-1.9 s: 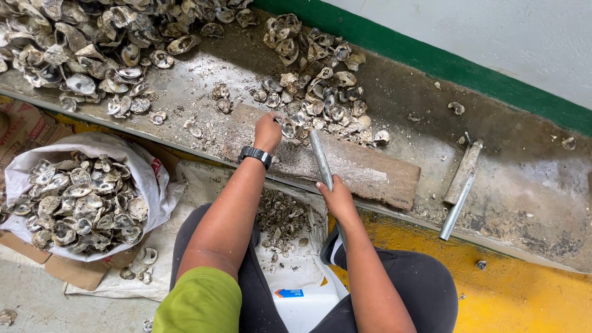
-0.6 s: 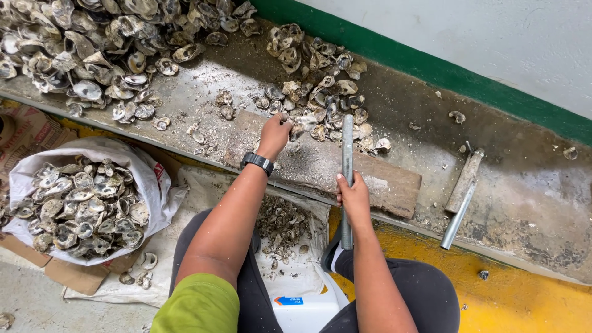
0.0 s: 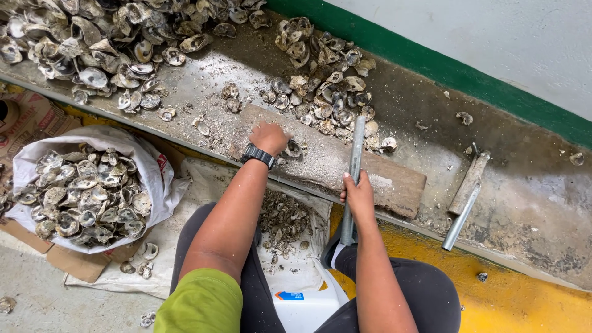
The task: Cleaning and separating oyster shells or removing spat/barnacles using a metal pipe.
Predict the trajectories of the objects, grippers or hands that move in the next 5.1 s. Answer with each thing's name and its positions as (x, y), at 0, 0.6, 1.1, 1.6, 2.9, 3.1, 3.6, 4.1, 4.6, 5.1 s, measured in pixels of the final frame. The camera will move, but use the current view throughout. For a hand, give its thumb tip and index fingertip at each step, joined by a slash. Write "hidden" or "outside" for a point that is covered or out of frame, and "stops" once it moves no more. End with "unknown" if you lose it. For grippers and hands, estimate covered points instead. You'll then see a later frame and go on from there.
metal pipe with spike: (353, 179) (346, 168) (345, 169) (335, 178) (354, 189) (330, 183) (348, 172) (345, 167) (332, 177) (336, 188)
oyster shell cluster: (291, 147) (306, 137) (309, 128) (303, 141) (310, 142) (311, 141) (297, 142) (300, 144) (298, 143) (309, 143)
left hand: (290, 138)/(275, 133) (305, 140)/(298, 125) (306, 137)/(304, 124) (292, 140)/(294, 134) (298, 139)/(300, 138) (298, 144)/(300, 141) (288, 138)/(285, 130) (289, 138)/(289, 135) (290, 138)/(287, 132) (306, 142)/(300, 140)
right hand: (345, 174)/(348, 175) (338, 172)/(341, 172) (338, 173)/(342, 172) (328, 176)/(335, 179) (345, 179)/(337, 181) (324, 181)/(331, 185) (342, 169)/(340, 175) (338, 169)/(336, 179) (328, 174)/(334, 182) (331, 175)/(331, 184)

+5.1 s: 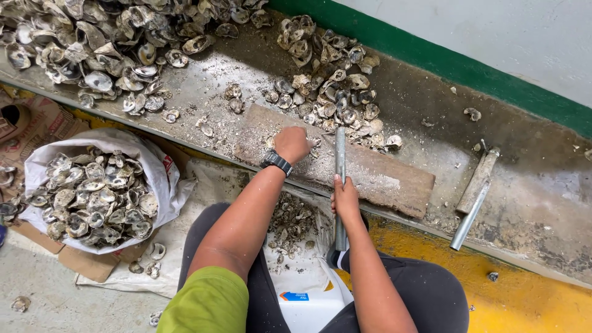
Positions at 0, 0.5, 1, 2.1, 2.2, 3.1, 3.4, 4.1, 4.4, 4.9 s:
metal pipe with spike: (340, 189) (342, 187) (342, 187) (342, 188) (342, 188) (342, 187) (344, 185) (372, 164) (339, 172) (339, 165)
oyster shell cluster: (313, 143) (299, 125) (306, 128) (306, 129) (306, 129) (306, 128) (311, 129) (310, 134) stops
left hand: (309, 142)/(303, 140) (299, 120)/(293, 112) (293, 125)/(291, 120) (301, 127)/(289, 116) (301, 128)/(290, 117) (297, 130)/(291, 116) (304, 129)/(300, 126) (302, 122)/(297, 124) stops
right hand: (335, 176)/(335, 184) (336, 176)/(337, 183) (336, 175)/(338, 182) (336, 176)/(339, 181) (336, 176)/(339, 181) (336, 175)/(340, 180) (336, 175)/(339, 181) (356, 171)/(352, 169) (334, 174)/(340, 180) (335, 170)/(339, 179)

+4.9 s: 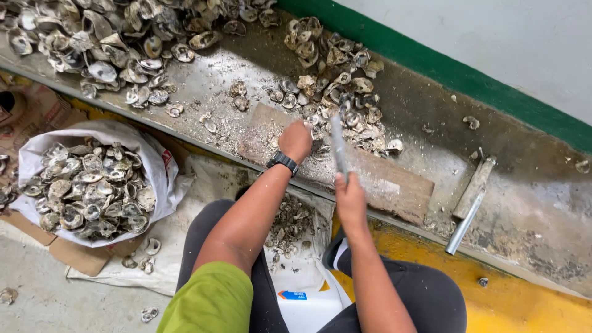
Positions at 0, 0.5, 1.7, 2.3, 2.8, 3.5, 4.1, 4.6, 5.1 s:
metal pipe with spike: (342, 170) (339, 178) (350, 164) (333, 183) (351, 169) (325, 183) (328, 179) (327, 185) (365, 162)
oyster shell cluster: (315, 141) (311, 132) (298, 115) (299, 125) (297, 113) (292, 106) (298, 142) (301, 146) (301, 128)
left hand: (308, 127)/(303, 130) (309, 125)/(304, 129) (303, 111)/(305, 110) (298, 121)/(303, 115) (309, 116)/(296, 108) (286, 110)/(284, 102) (293, 132)/(286, 133) (291, 132)/(287, 132) (293, 119)/(291, 118)
right hand: (338, 175)/(341, 184) (334, 175)/(338, 187) (346, 169)/(345, 177) (328, 182)/(331, 187) (346, 167)/(343, 176) (319, 184)/(319, 189) (323, 179)/(331, 181) (320, 186)/(332, 187) (357, 169)/(352, 167)

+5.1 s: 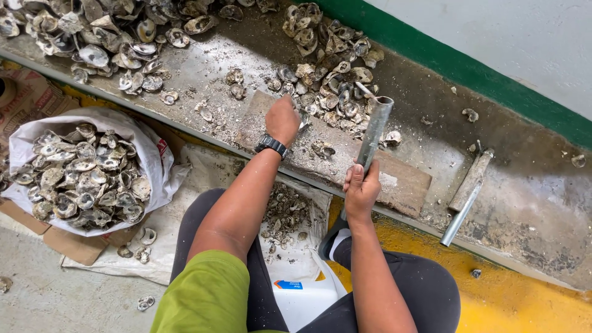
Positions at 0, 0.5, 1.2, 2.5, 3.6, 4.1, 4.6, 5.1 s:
metal pipe with spike: (366, 157) (334, 162) (345, 154) (379, 156) (338, 162) (363, 157) (337, 165) (349, 166)
oyster shell cluster: (302, 120) (300, 134) (296, 127) hidden hidden hidden hidden hidden
broken-off oyster shell: (323, 149) (323, 149) (323, 149) (332, 151) (301, 119) (305, 123) (302, 118) (286, 112)
left hand: (293, 110)/(291, 110) (294, 122)/(286, 123) (280, 111)/(280, 108) (332, 150)/(329, 142) (301, 124)/(288, 116) (296, 118)/(289, 118) (301, 121)/(294, 122) (284, 98)/(290, 102)
right hand: (358, 164)/(354, 162) (329, 166)/(335, 169) (340, 165)/(337, 159) (376, 151)/(369, 153) (333, 164)/(336, 171) (357, 165)/(355, 156) (333, 164)/(338, 171) (350, 156)/(340, 164)

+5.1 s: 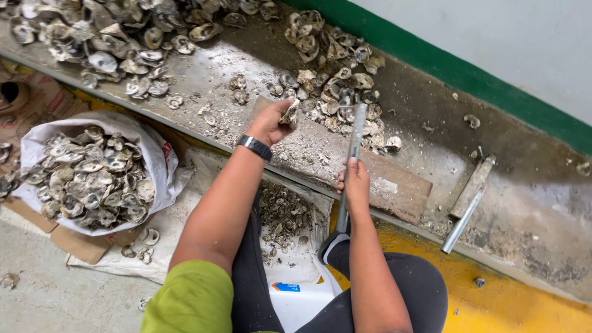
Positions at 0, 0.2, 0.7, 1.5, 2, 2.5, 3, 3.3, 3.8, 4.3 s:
metal pipe with spike: (352, 168) (362, 168) (433, 195) (392, 179) (386, 177) (344, 173) (323, 178) (352, 175) (330, 186) (348, 170)
broken-off oyster shell: (290, 112) (227, 132) (54, 164) hidden hidden hidden hidden hidden hidden hidden
pale oyster shell: hidden hidden hidden (309, 77) (299, 100) (293, 138) (294, 142) (297, 142) (298, 144) (298, 130)
left hand: (289, 101)/(295, 106) (226, 113)/(232, 115) (71, 158)/(45, 159) (305, 94)/(311, 76) (287, 104)/(292, 99) (286, 132)/(283, 128) (288, 134)/(281, 132) (286, 134)/(282, 133) (292, 135)/(287, 131) (292, 126)/(290, 126)
right hand: (353, 158)/(343, 166) (367, 160)/(352, 166) (448, 183)/(426, 185) (392, 169)/(385, 166) (385, 167)/(380, 165) (336, 184)/(336, 177) (316, 185)/(324, 183) (336, 179)/(341, 174) (319, 181)/(323, 184) (337, 167)/(338, 164)

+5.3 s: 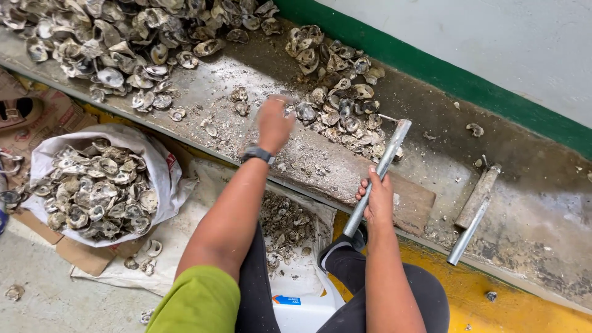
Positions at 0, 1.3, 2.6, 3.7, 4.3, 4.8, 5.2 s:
metal pipe with spike: (377, 178) (379, 178) (366, 177) (358, 167) (332, 187) (329, 182) (335, 190)
gray oyster shell: hidden (316, 110) (316, 112) (304, 139) stops
left hand: (295, 114)/(293, 102) (316, 114)/(312, 113) (310, 110)/(310, 106) (297, 142)/(292, 137) (298, 141)/(291, 137) (299, 142)/(292, 140) (303, 139)/(297, 136)
right hand: (371, 167)/(372, 170) (373, 169)/(373, 168) (355, 174)/(357, 167) (343, 179)/(348, 179) (321, 187)/(329, 187) (324, 189)/(334, 188) (328, 184)/(327, 191)

